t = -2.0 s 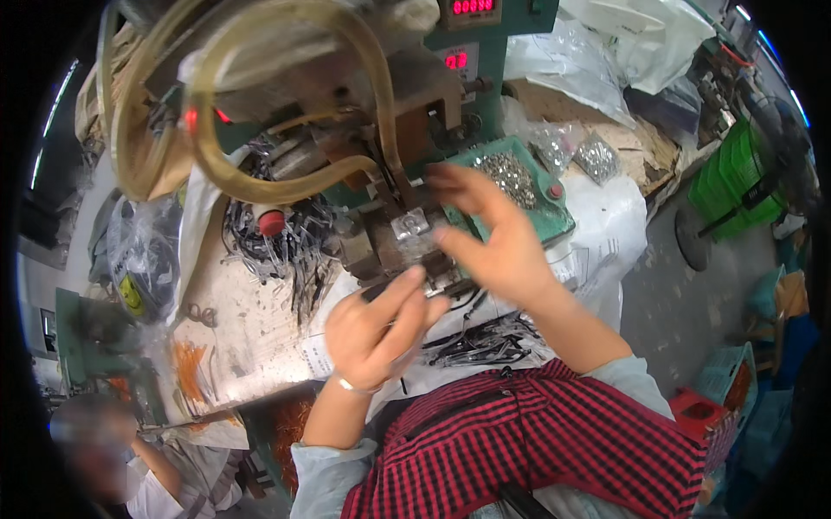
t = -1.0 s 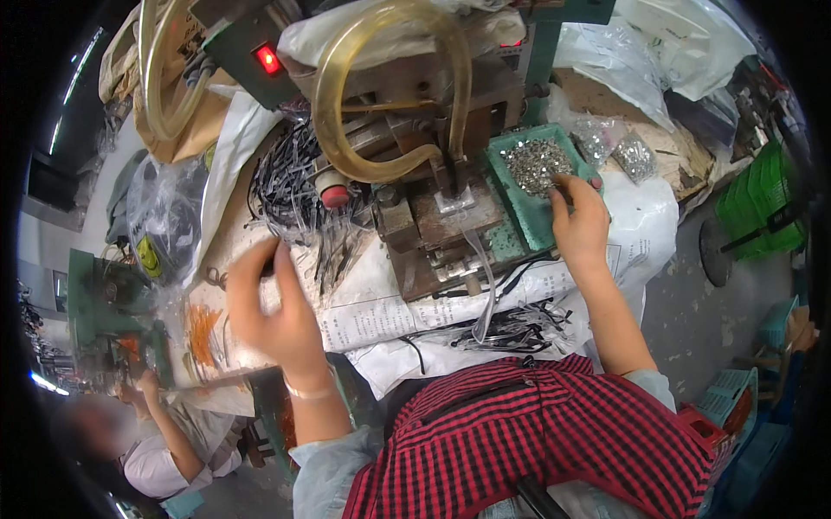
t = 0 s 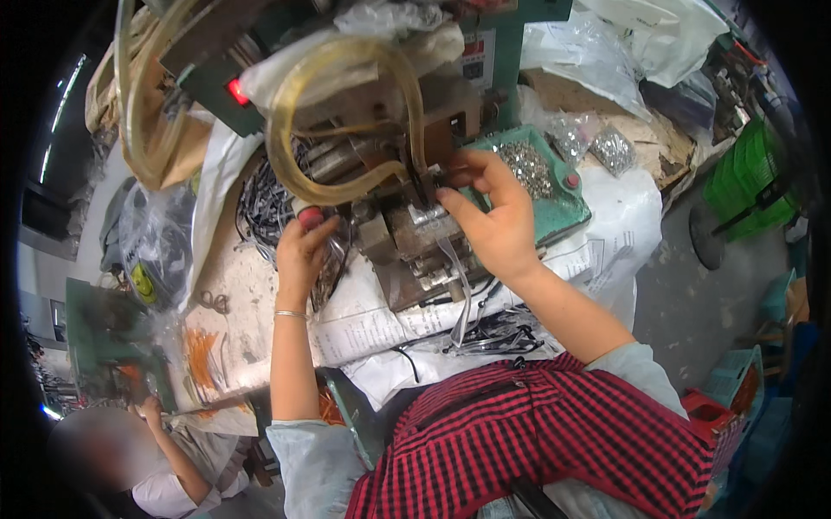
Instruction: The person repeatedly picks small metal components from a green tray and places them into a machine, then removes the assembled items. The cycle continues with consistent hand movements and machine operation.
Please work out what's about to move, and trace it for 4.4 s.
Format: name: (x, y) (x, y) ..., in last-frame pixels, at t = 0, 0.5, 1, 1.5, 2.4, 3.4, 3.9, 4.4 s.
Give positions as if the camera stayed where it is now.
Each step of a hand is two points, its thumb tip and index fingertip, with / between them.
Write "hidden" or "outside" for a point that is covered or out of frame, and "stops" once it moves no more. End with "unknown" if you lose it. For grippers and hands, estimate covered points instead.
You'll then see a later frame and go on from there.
gray plastic strip: (325, 253) (367, 271) (457, 305) (468, 287) (468, 287) hidden hidden hidden
black plastic strip: hidden hidden hidden hidden (300, 243) (458, 307) (462, 277) (462, 277)
left hand: (323, 236)/(327, 224) (424, 291)/(432, 284) (464, 265)/(464, 258) (394, 324)/(384, 310) (304, 242)/(314, 242) (464, 265)/(461, 257) (437, 307)/(435, 298) (328, 243)/(329, 233)
right hand: (443, 194)/(451, 159) (471, 223)/(463, 172) (545, 207)/(544, 198) (537, 204)/(542, 201) (496, 196)/(493, 184) (553, 157)/(567, 131) (539, 205)/(544, 204) (529, 194)/(525, 187)

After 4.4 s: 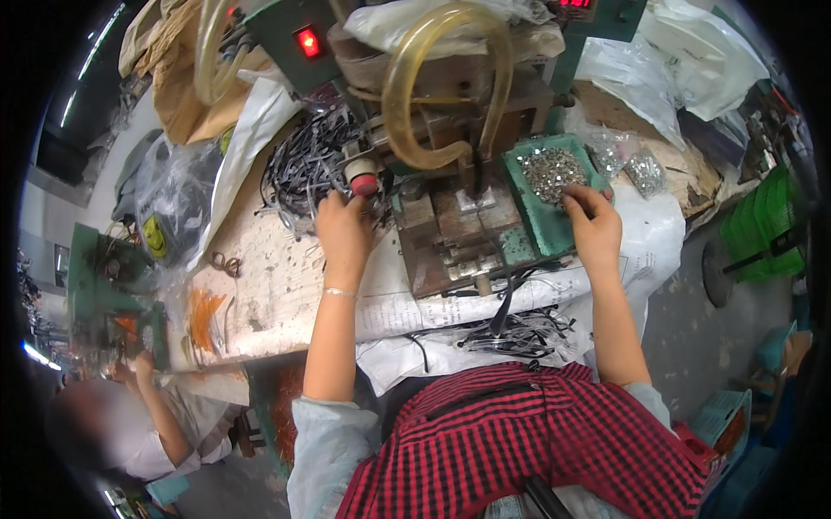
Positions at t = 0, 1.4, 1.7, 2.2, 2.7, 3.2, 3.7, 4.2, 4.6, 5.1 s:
gray plastic strip: hidden (499, 317) (493, 301) (504, 277) (504, 277) (504, 277) hidden hidden hidden hidden
black plastic strip: hidden hidden hidden hidden hidden (326, 205) (390, 322) (499, 295) (500, 263) (500, 263)
left hand: (358, 215)/(361, 204) (516, 272)/(513, 268) (503, 252)/(508, 255) (477, 302)/(482, 287) (375, 199)/(374, 194) (336, 204)/(340, 205) (434, 268)/(422, 264) (505, 249)/(506, 250) (456, 323)/(474, 313) (361, 231)/(365, 221)
right hand: (568, 201)/(565, 194) (604, 173)/(619, 141) (600, 187)/(610, 161) (576, 213)/(579, 209) (570, 196)/(571, 186) (515, 190)/(514, 176) (485, 220)/(504, 159) (579, 209)/(582, 194) (567, 218)/(570, 211) (583, 210)/(580, 199)

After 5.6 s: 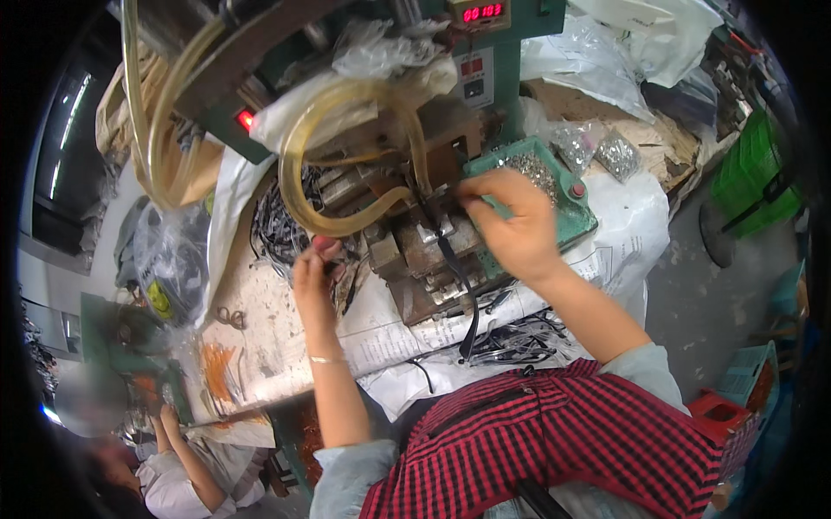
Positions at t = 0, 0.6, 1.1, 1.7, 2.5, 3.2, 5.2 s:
gray plastic strip: (318, 254) (427, 353) (468, 322) (474, 296) (474, 296) hidden hidden
gray plastic strip: hidden hidden hidden hidden hidden (315, 287) (470, 295)
left hand: (315, 255)/(314, 243) (443, 296)/(445, 291) (463, 278)/(468, 274) (306, 251)/(300, 251) (323, 275)/(328, 279) (311, 294)/(306, 289) (321, 287)/(320, 284)
right hand: (470, 204)/(465, 194) (456, 250)/(458, 184) (545, 232)/(544, 221) (531, 202)/(528, 192) (453, 211)/(450, 193) (485, 219)/(479, 160) (541, 192)/(539, 183)

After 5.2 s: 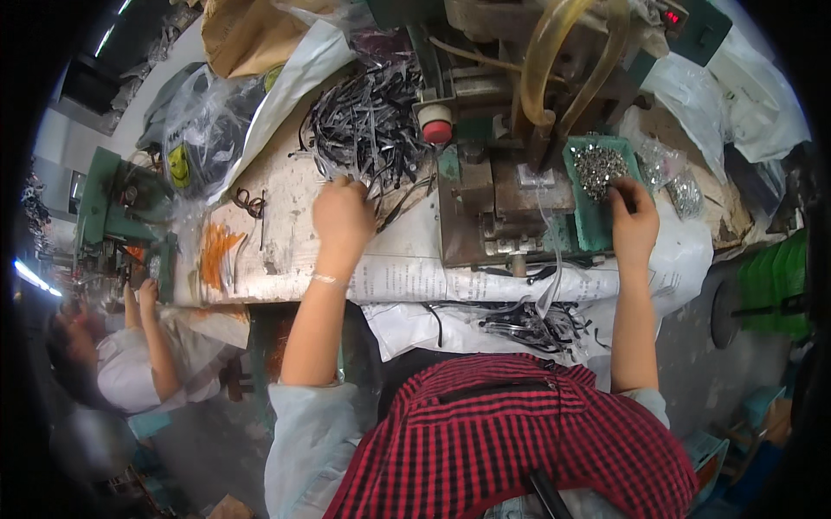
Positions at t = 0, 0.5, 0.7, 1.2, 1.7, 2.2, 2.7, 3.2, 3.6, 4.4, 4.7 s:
black plastic strip: (345, 179) (378, 204) (353, 194) (461, 152) (540, 281) (557, 250) (557, 250) (557, 250) (557, 250) hidden hidden
translucent gray plastic strip: hidden hidden hidden hidden hidden hidden hidden hidden (533, 330) (422, 116) (430, 190)
left hand: (362, 199)/(361, 196) (374, 210)/(384, 201) (365, 190)/(374, 188) (452, 182)/(460, 168) (543, 242)/(556, 236) (474, 283)/(486, 267) (377, 157)/(366, 166) (362, 184)/(371, 186) (545, 358)/(544, 344) (388, 115)/(402, 110) (397, 191)/(417, 178)
right hand: (614, 191)/(614, 182) (586, 191)/(585, 177) (544, 173)/(556, 150) (538, 195)/(557, 141) (631, 193)/(633, 183) (612, 216)/(618, 215) (615, 202)/(621, 194) (620, 209)/(628, 196) (611, 220)/(613, 213) (625, 215)/(623, 200) (571, 188)/(575, 174)

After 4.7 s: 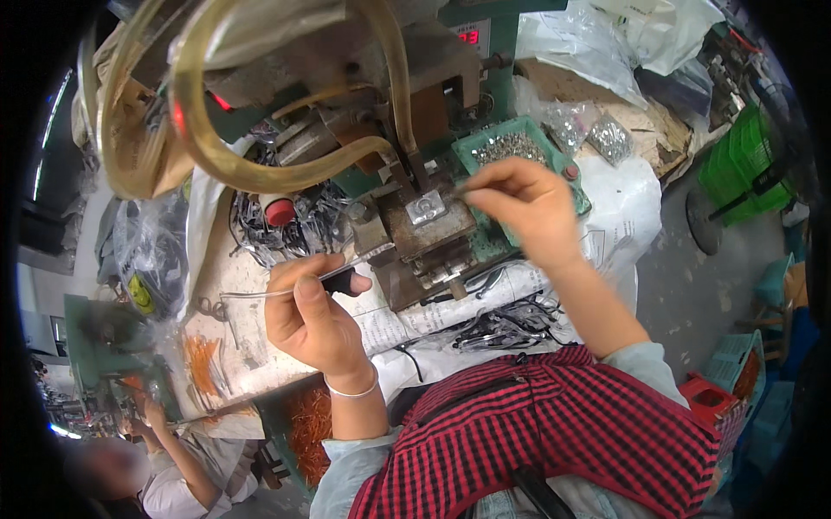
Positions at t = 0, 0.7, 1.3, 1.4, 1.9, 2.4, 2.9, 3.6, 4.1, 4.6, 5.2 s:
translucent gray plastic strip: (318, 276) (249, 238) (317, 338) (427, 322) (461, 305) (466, 274) (466, 274) (466, 274) hidden hidden hidden
translucent gray plastic strip: hidden hidden hidden hidden hidden hidden (299, 278) (295, 272) (468, 309) (471, 303) (467, 285)
left hand: (300, 281)/(315, 260) (242, 226)/(259, 195) (365, 272)/(368, 256) (442, 273)/(442, 262) (463, 257)/(461, 246) (242, 279)/(242, 269) (299, 280)/(297, 269) (269, 286)/(275, 274) (467, 257)/(465, 256) (462, 295)/(464, 280) (310, 271)/(305, 271)
right hand: (476, 197)/(475, 182) (430, 204)/(442, 184) (442, 228)/(447, 160) (466, 207)/(465, 150) (548, 201)/(548, 193) (544, 187)/(542, 178) (606, 219)/(606, 208) (436, 195)/(447, 155) (534, 156)/(542, 115) (541, 201)/(546, 197) (554, 195)/(554, 187)

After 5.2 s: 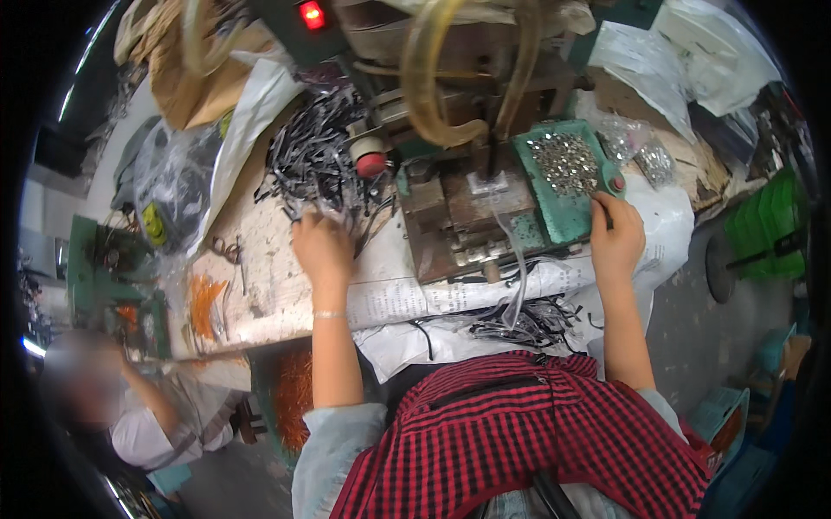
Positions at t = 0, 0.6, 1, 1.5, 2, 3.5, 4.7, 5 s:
translucent gray plastic strip: hidden (324, 216) (374, 160) (471, 278) (460, 237) hidden hidden hidden
black plastic strip: hidden hidden hidden hidden hidden (350, 156) (502, 216) (530, 236)
left hand: (338, 225)/(334, 224) (343, 206)/(350, 214) (364, 170)/(362, 160) (504, 229)/(513, 234) (417, 360)/(418, 305) (316, 154)/(317, 145) (514, 275)/(519, 252) (265, 248)/(263, 237)
right hand: (600, 202)/(601, 194) (507, 169)/(520, 138) (496, 195)/(516, 133) (597, 184)/(594, 171) (578, 194)/(577, 188) (487, 176)/(509, 138) (581, 201)/(585, 198) (585, 183)/(582, 172)

